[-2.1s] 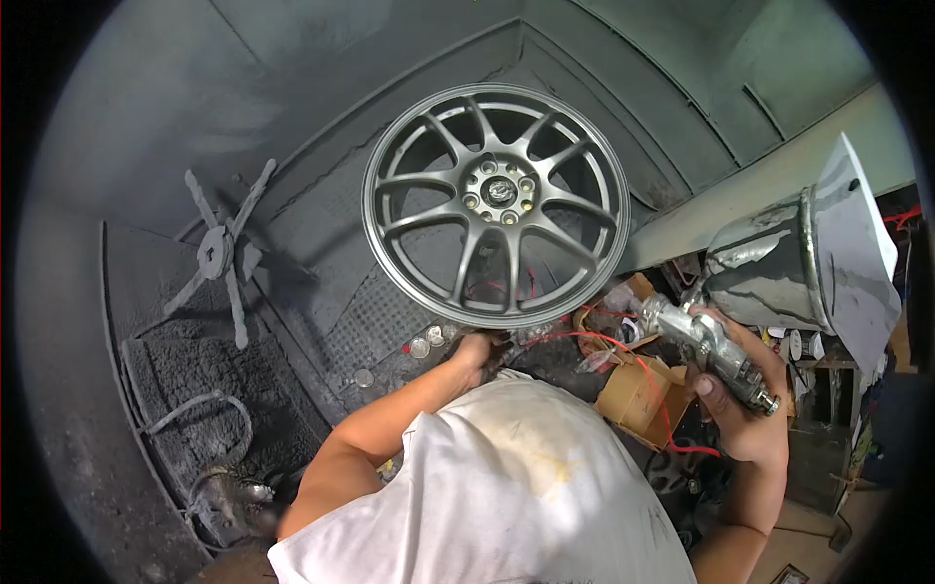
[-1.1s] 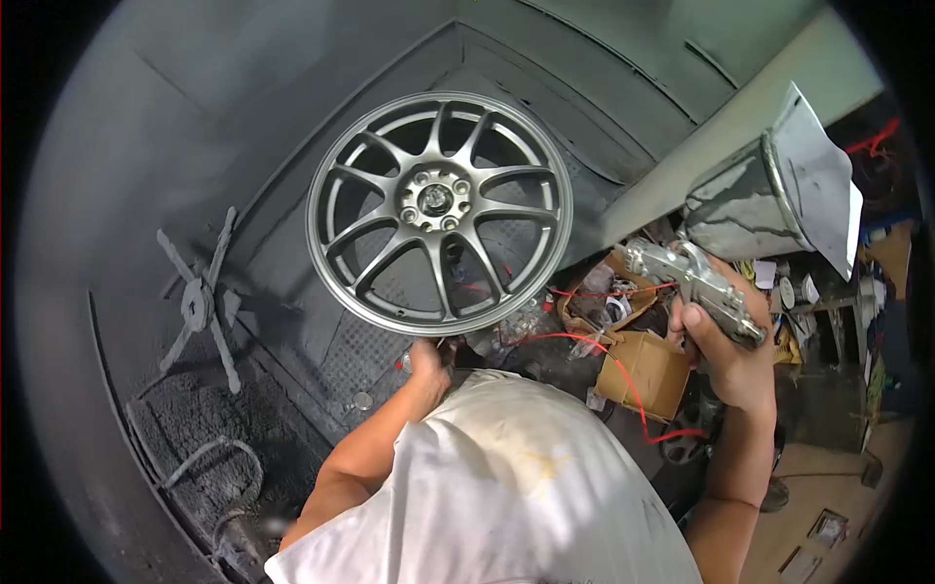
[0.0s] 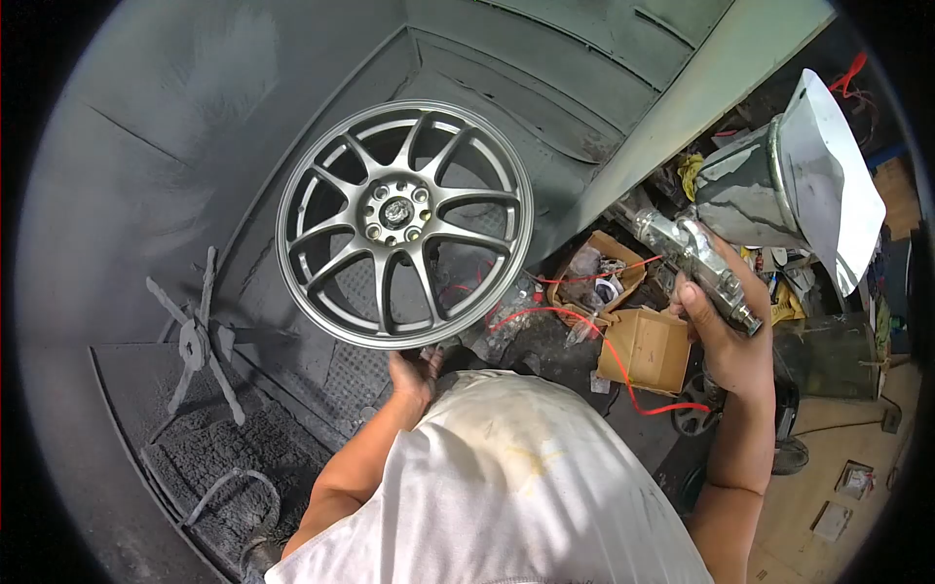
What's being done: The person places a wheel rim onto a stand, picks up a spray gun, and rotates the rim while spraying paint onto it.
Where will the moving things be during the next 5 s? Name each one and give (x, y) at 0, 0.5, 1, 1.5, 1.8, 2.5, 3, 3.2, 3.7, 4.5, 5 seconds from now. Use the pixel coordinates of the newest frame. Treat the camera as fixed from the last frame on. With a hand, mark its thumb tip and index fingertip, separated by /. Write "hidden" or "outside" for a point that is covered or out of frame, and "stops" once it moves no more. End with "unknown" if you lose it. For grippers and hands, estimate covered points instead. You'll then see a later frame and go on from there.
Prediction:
metal paint spray gun with cup: (704, 245) (698, 287) (693, 292) (714, 274) (695, 309) (721, 295) (660, 331) (646, 375) (681, 324) (668, 336) (690, 291)
red air hose: (606, 342) (621, 354) (617, 351) (620, 338) (630, 355) (622, 361) (591, 374) (578, 337) (602, 355) (596, 334) (609, 320)
left hand: (394, 335)/(419, 331) (315, 301)/(337, 293) (384, 333)/(409, 332) (297, 305)/(321, 290) (356, 322)/(377, 317) (322, 310)/(337, 302) (338, 310)/(350, 306) (350, 318)/(364, 313) (419, 344)/(420, 335) (461, 343)/(469, 336) (394, 316)/(408, 312)
right hand: (679, 292)/(681, 242) (669, 344)/(665, 285) (676, 344)/(676, 281) (688, 325)/(691, 269) (675, 364)/(670, 305) (694, 344)/(700, 290) (659, 390)/(644, 331) (648, 432)/(628, 379) (674, 386)/(663, 329) (670, 390)/(657, 342) (672, 342)/(667, 295)

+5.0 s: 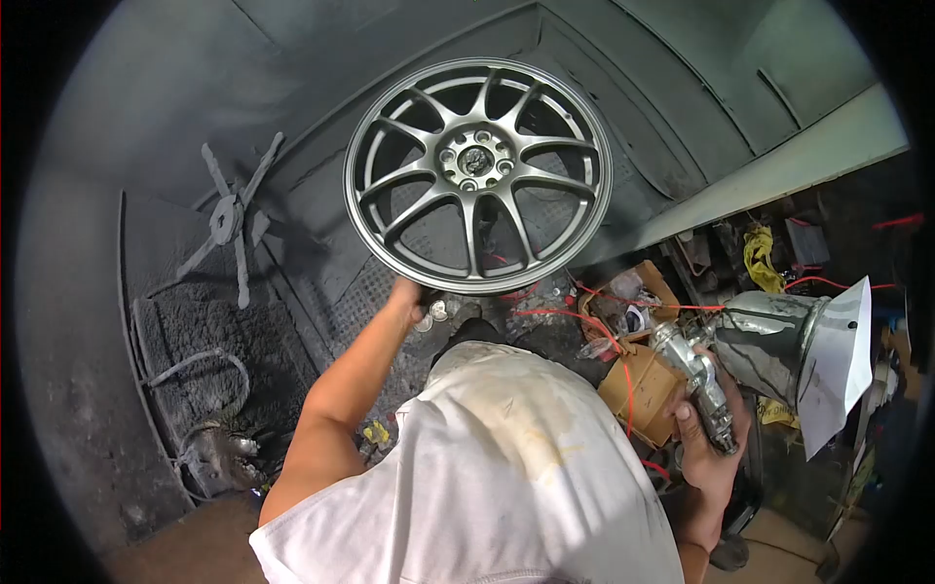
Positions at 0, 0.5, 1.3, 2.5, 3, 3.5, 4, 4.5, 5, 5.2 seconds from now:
silver wheel rim: (476, 165) (473, 164) (475, 162) (486, 169) stops
metal paint spray gun with cup: (714, 365) (678, 381) (703, 375) (621, 204) (633, 106) (587, 102) (602, 120) (626, 112) (566, 168) (621, 143)
red air hose: (622, 356) (607, 345) (616, 359) (540, 312) (505, 286) (526, 260) (502, 289) (535, 277) (542, 275) (561, 273)
left hand: (423, 261)/(438, 263) (440, 285)/(452, 284) (416, 270)/(426, 265) (422, 270)/(433, 268) (392, 230)/(404, 230) (439, 274)/(450, 278) (399, 242)/(410, 243) (434, 286)/(442, 281) (419, 247)/(433, 250) (435, 278)/(446, 280)
right hand: (674, 409)/(691, 358) (646, 430)/(660, 381) (663, 418)/(682, 372) (586, 273)/(598, 203) (598, 136)/(630, 112) (549, 144)/(584, 105) (576, 165)/(594, 123) (596, 150)/(617, 109) (536, 226)/(547, 175) (586, 193)/(606, 146)

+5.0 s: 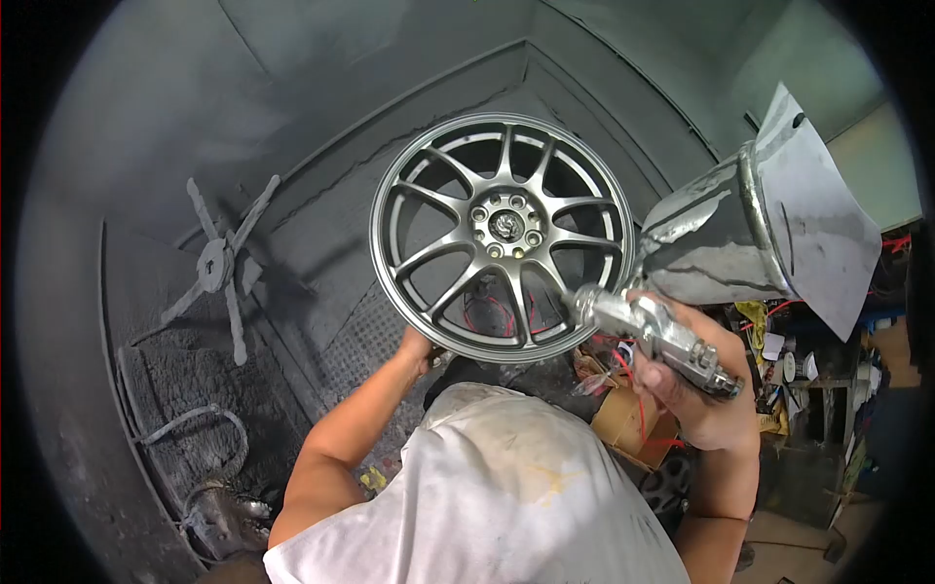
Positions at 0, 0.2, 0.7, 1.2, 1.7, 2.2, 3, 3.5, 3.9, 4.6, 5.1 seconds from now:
silver wheel rim: (505, 228) (505, 228) (504, 226) (503, 226) (502, 220) (490, 223) (502, 220) (504, 223) (498, 226) (461, 218) (482, 219)
metal paint spray gun with cup: (663, 310) (698, 274) (664, 325) (718, 266) (676, 293) (774, 298) (687, 394) (699, 267) (754, 329) (762, 349) (693, 426)
red air hose: (641, 409) (640, 391) (624, 400) (617, 393) (659, 376) (648, 395) (630, 378) (596, 377) (608, 375) (688, 399) (669, 374)
left hand: (434, 310)/(447, 312) (450, 341)/(459, 341) (417, 301)/(430, 303) (444, 347)/(451, 344) (451, 323)/(461, 324) (425, 305)/(436, 310) (514, 344)/(520, 340) (488, 337)/(494, 329) (469, 327)/(484, 333) (385, 293)/(396, 310) (479, 342)/(507, 347)
right hand: (643, 372)/(637, 306) (669, 324)/(679, 268) (654, 387)/(651, 308) (684, 310)/(703, 253) (657, 355)/(651, 287) (751, 328)/(759, 291) (680, 451)/(669, 398) (672, 319)/(680, 264) (740, 350)/(748, 323) (750, 363)/(750, 335) (684, 453)/(678, 426)

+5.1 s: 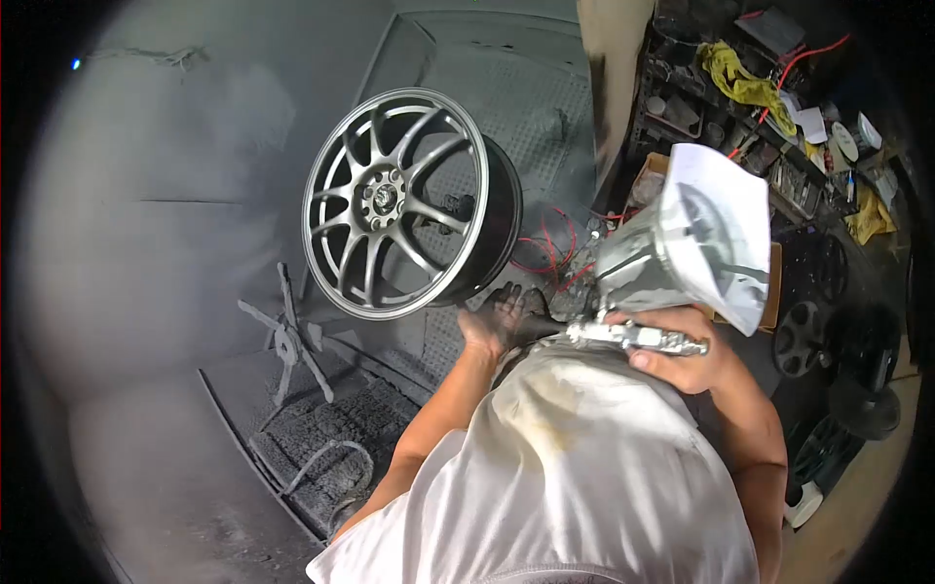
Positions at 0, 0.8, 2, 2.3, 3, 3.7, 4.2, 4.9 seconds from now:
silver wheel rim: (392, 201) (402, 200) (415, 194) stops
metal paint spray gun with cup: (643, 312) (728, 241) (390, 337) (450, 394) (595, 296) (529, 358) (550, 310) (472, 193)
red air hose: (555, 260) (623, 306) (397, 399) (423, 400) (490, 374) (462, 360) (473, 339) (448, 333)
left hand: (454, 298)/(493, 285) (363, 284)/(380, 272) (442, 316)/(456, 309) (407, 307)/(417, 298) (508, 308)/(520, 300) (444, 304)/(454, 298) (479, 312)/(480, 298) (421, 301)/(423, 292)
right hand: (637, 358)/(616, 320) (715, 289)/(716, 233) (379, 432)/(445, 311) (432, 479)/(484, 349) (556, 391)/(603, 280) (509, 433)/(547, 339) (531, 394)/(559, 309) (468, 288)/(486, 196)

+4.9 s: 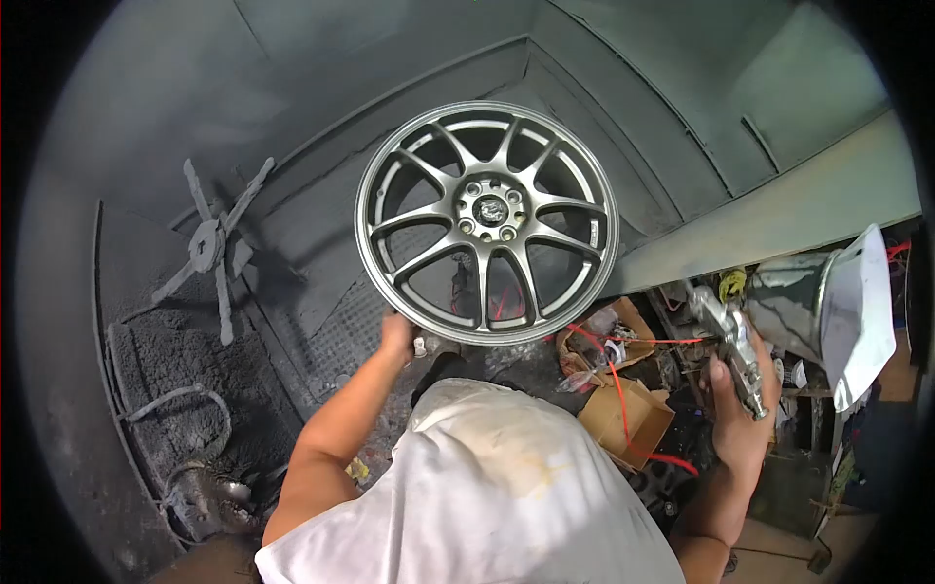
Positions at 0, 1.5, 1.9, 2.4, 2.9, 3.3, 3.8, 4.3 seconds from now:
metal paint spray gun with cup: (745, 327) (687, 340) (751, 329) (738, 380) (747, 362) (732, 344) (725, 395) (717, 417)
red air hose: (617, 383) (654, 431) (623, 395) (648, 397) (624, 387) (638, 391) (618, 402) (648, 397)
left hand: (417, 305)/(423, 298) (461, 316)/(474, 318) (409, 302)/(421, 301) (494, 342)/(500, 337) (418, 297)/(429, 299) (476, 355)/(483, 350) (433, 300)/(449, 304) (505, 356)/(512, 352)
right hand: (711, 368)/(727, 324) (669, 391)/(668, 327) (719, 359)/(732, 322) (713, 429)/(717, 379) (728, 411)/(728, 356) (705, 393)/(713, 337) (716, 429)/(718, 389) (705, 453)/(707, 415)

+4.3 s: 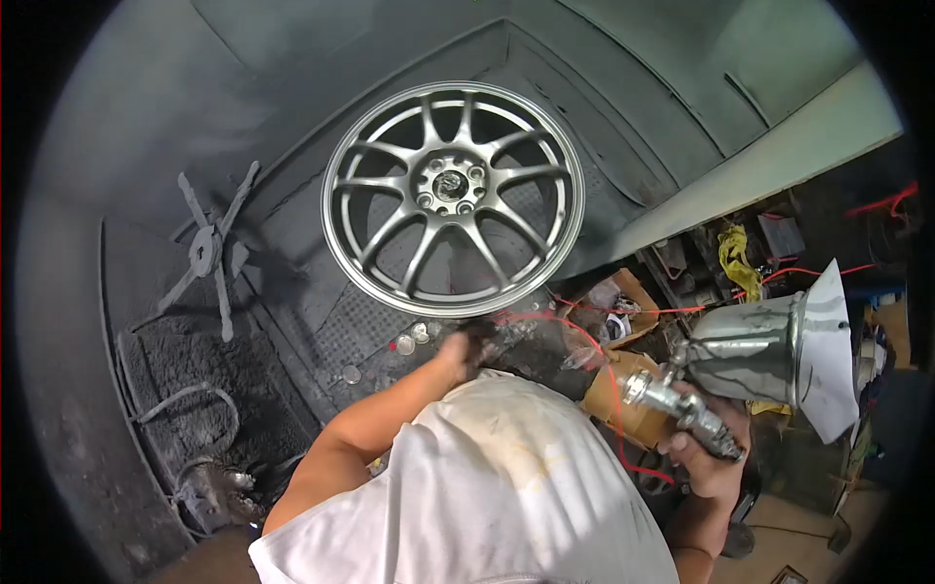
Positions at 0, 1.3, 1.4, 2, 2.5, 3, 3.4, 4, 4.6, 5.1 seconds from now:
silver wheel rim: (451, 188) (452, 192) (450, 197) (424, 189) (452, 199) (443, 199) (434, 193) (428, 201) stops
metal paint spray gun with cup: (694, 388) (696, 322) (700, 329) (704, 336) (657, 400) (707, 398) (704, 385) (488, 414) (587, 333) (751, 342)
red air hose: (608, 365) (549, 345) (536, 356) (617, 383) (630, 356) (667, 403) (640, 397) (454, 361) (490, 420) (585, 433)
left hand: (485, 332)/(493, 328) (383, 275)/(396, 279) (355, 242)/(367, 243) (335, 255)/(352, 256) (398, 296)/(431, 298) (346, 244)/(367, 237) (340, 246)/(363, 244) (374, 345)/(378, 348) (364, 356)/(366, 353) (434, 509)/(426, 503)
right hand: (678, 432)/(684, 387) (666, 348)/(684, 324) (673, 349)/(687, 327) (677, 356)/(686, 321) (640, 429)/(637, 399) (696, 421)/(693, 388) (694, 417)/(699, 382) (465, 483)/(489, 420) (564, 417)/(566, 332) (716, 379)/(728, 322)

